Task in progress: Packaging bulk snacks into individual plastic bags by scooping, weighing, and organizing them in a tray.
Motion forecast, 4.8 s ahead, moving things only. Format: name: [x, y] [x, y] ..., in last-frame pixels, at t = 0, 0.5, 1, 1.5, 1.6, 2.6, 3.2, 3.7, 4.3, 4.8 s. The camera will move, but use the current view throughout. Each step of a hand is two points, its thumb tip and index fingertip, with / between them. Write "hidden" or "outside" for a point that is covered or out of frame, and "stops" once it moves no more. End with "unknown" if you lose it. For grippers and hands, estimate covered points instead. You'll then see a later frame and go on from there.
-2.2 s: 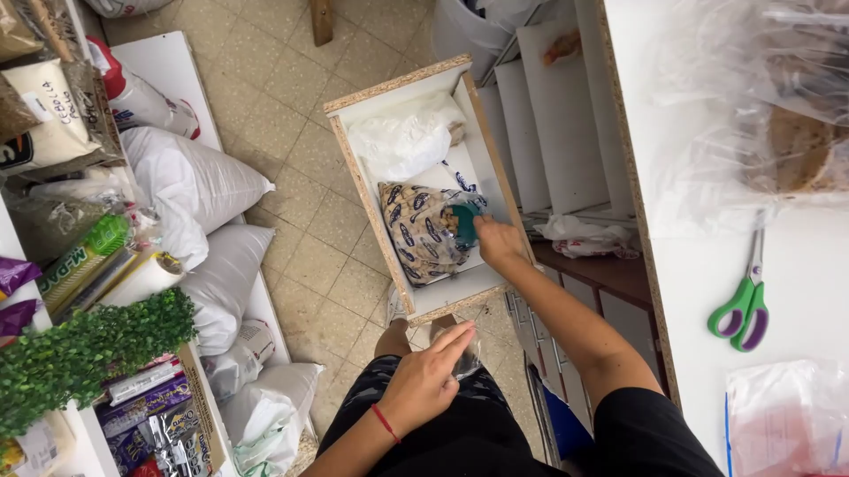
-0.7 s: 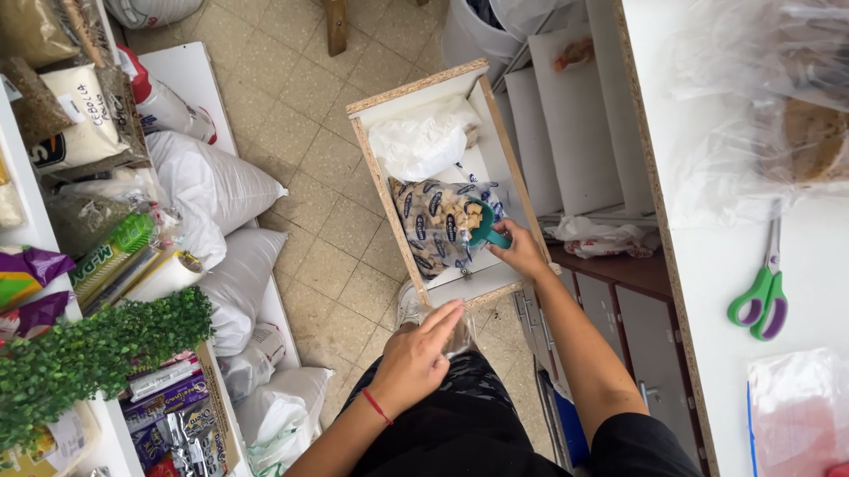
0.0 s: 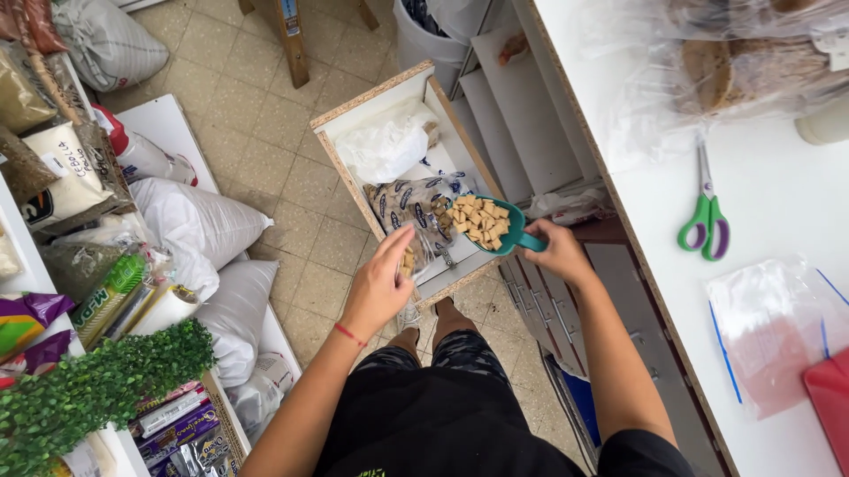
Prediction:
teal plastic scoop: [491, 225] [503, 255] [514, 253] [512, 223] [510, 218] [513, 206] [515, 212] [541, 229] [777, 412] outside
small clear plastic bag: [410, 262] [452, 249] [478, 253] [481, 237] [480, 231] [483, 223] [481, 227] [501, 240] [662, 341] outside
left hand: [400, 281]/[412, 232] [443, 261]/[453, 213] [474, 257]/[484, 211] [476, 235]/[483, 190] [476, 228]/[484, 184] [480, 227]/[482, 179] [478, 234]/[488, 181] [497, 250]/[510, 192] [631, 352]/[693, 314] outside
right hand: [522, 254]/[523, 236] [530, 298]/[540, 277] [553, 289]/[556, 261] [559, 230]/[544, 207] [556, 223]/[544, 202] [552, 205]/[550, 208] [566, 214]/[556, 208] [589, 242]/[576, 237] outside/[815, 466] outside

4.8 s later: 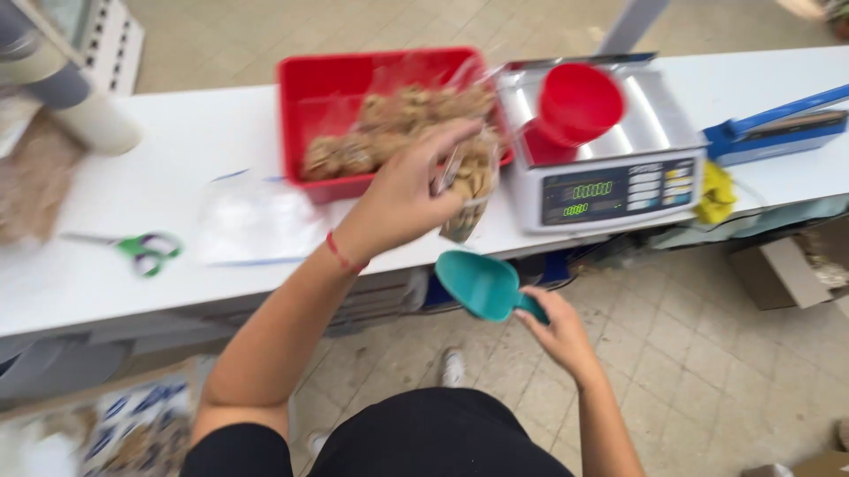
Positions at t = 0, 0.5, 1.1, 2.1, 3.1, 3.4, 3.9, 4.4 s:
teal plastic scoop: [483, 285] [544, 265] [538, 263] [542, 275] [525, 283] [525, 280] [503, 284] [466, 261]
small clear plastic bag: [470, 183] [656, 29] [643, 81] [661, 72] [638, 89] [629, 88] hidden hidden
left hand: [448, 189]/[483, 125] [658, 31]/outside [631, 95]/[670, 58] [625, 259]/[600, 265] [616, 101]/[621, 94] [614, 111]/[607, 105] unknown
right hand: [518, 315]/[521, 291] [585, 283]/[579, 267] [583, 272]/[573, 261] [582, 280]/[571, 268] [570, 286]/[560, 272] [570, 284]/[560, 271] [548, 282]/[536, 270] [509, 264]/[501, 248]

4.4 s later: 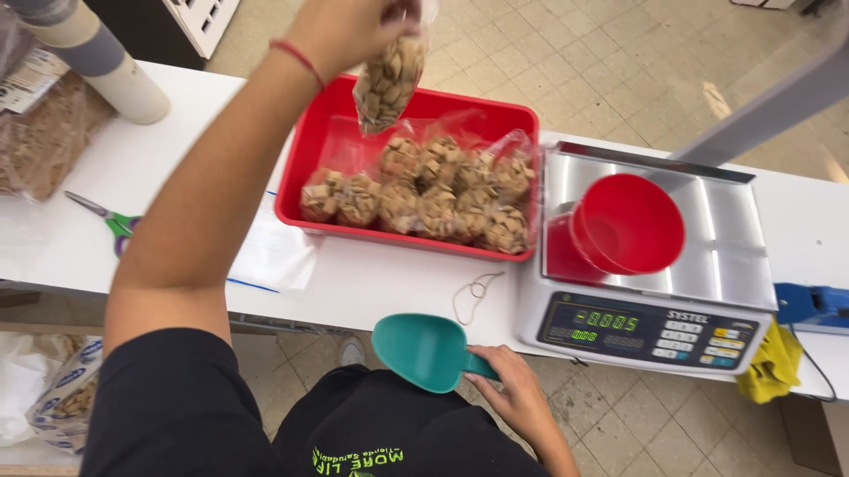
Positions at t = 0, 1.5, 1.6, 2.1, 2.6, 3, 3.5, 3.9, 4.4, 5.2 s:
teal plastic scoop: [424, 351] [363, 273] stops
small clear plastic bag: hidden [371, 149] [377, 149] [375, 146] [352, 153] stops
small clear plastic bag: hidden hidden hidden hidden hidden [195, 242] [202, 243] [173, 237] [283, 250] [354, 311]
right hand: [466, 376]/[467, 351] [351, 178]/[353, 167] [348, 174]/[348, 167] [355, 156]/[357, 161] [270, 274]/[260, 262] [264, 294]/[261, 266] [264, 299]/[264, 271] [262, 299]/[264, 271] [289, 266]/[281, 274] [425, 318]/[421, 330]

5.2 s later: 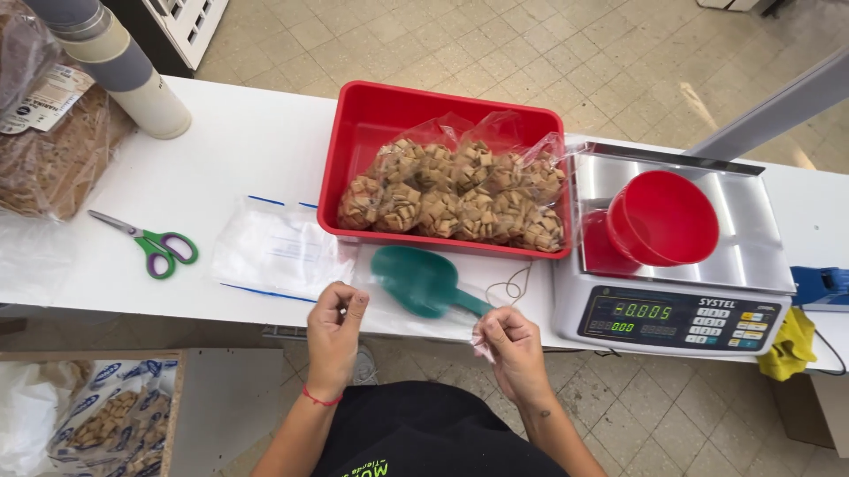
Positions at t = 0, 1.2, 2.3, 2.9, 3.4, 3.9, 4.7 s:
teal plastic scoop: [418, 281] [418, 281] [418, 281] [418, 281] [418, 281] [369, 312] [114, 373]
small clear plastic bag: [422, 315] [444, 428] [495, 443] [516, 399] [448, 349] [327, 429] [170, 472]
blue-printed bulk snack bag: [117, 421] [117, 421] [117, 421] [117, 421] [117, 421] [117, 421] [85, 438]
left hand: [364, 294]/[368, 305] [481, 355]/[484, 362] [473, 391]/[483, 372] [485, 361]/[507, 368] [432, 358]/[434, 356] [310, 425]/[309, 422] [135, 437]/[128, 417]
right hand: [490, 319]/[486, 330] [516, 365]/[493, 369] [514, 428]/[499, 449] [536, 368]/[525, 389] [473, 351]/[466, 318] [413, 349]/[409, 323] [142, 374]/[145, 376]

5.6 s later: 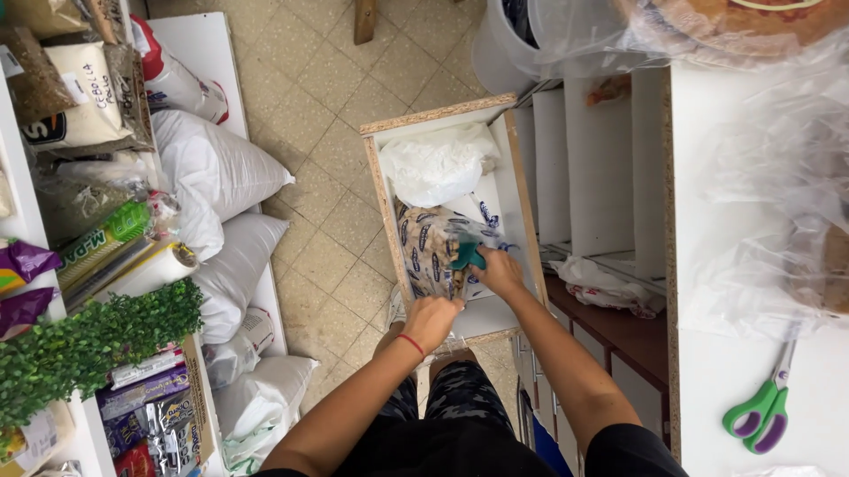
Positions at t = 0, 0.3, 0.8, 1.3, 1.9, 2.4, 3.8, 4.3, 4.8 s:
teal plastic scoop: [464, 254] [451, 261] [463, 273] [475, 284] [556, 332] [545, 342] [511, 292] [512, 286] [538, 290]
small clear plastic bag: [435, 338] [399, 347] [410, 345] [418, 351] [491, 290] [495, 295] [485, 294] stops
left hand: [450, 314]/[455, 312] [412, 327]/[416, 327] [426, 318]/[425, 313] [410, 348]/[414, 343] [466, 292]/[497, 282] [484, 292]/[504, 274] [476, 298]/[499, 255] [478, 303]/[499, 258] [471, 310]/[492, 261]
right hand: [474, 266]/[478, 249] [465, 271]/[470, 258] [479, 299]/[486, 282] [498, 317]/[505, 296] [563, 380]/[580, 360] [560, 394]/[576, 374] [542, 309]/[538, 315] [547, 308]/[541, 313] [572, 321]/[566, 324]

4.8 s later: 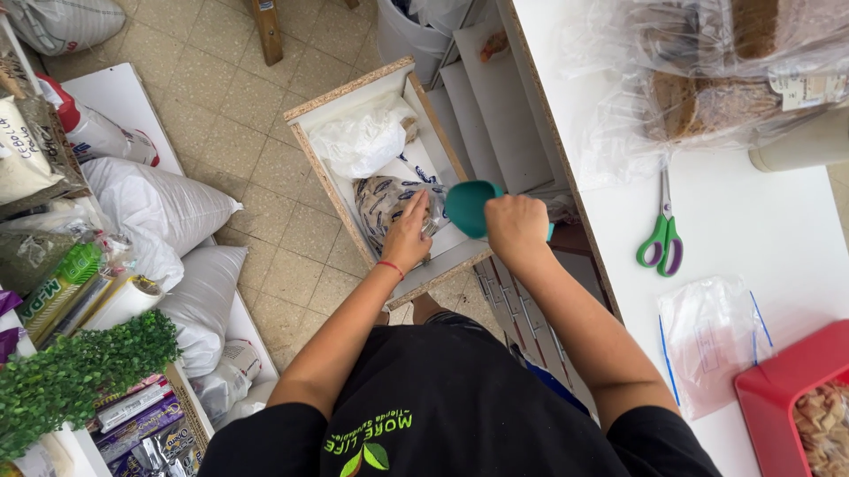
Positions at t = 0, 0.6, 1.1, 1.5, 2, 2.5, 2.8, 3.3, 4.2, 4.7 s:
teal plastic scoop: [474, 208] [425, 192] [413, 221] [407, 222] [432, 224] [432, 229] [459, 242] [462, 241] [535, 215] [584, 322]
small clear plastic bag: [431, 220] [405, 225] [363, 218] [319, 224] [349, 223] [364, 226] [369, 227] [419, 248] [435, 267] [570, 429]
left hand: [422, 241]/[428, 194] [381, 262]/[379, 207] [347, 257]/[325, 199] [322, 260]/[294, 203] [348, 256]/[337, 195] [355, 257]/[353, 197] [361, 254]/[364, 195] [415, 259]/[426, 208] [432, 284]/[452, 228] [545, 455]/[600, 406]
right hand: [507, 223]/[503, 228] [442, 199]/[440, 190] [443, 224]/[437, 221] [425, 238]/[421, 225] [458, 242]/[459, 226] [458, 250]/[462, 233] [493, 271]/[498, 247] [518, 261]/[513, 245] [531, 279]/[552, 274] [536, 354]/[520, 333]

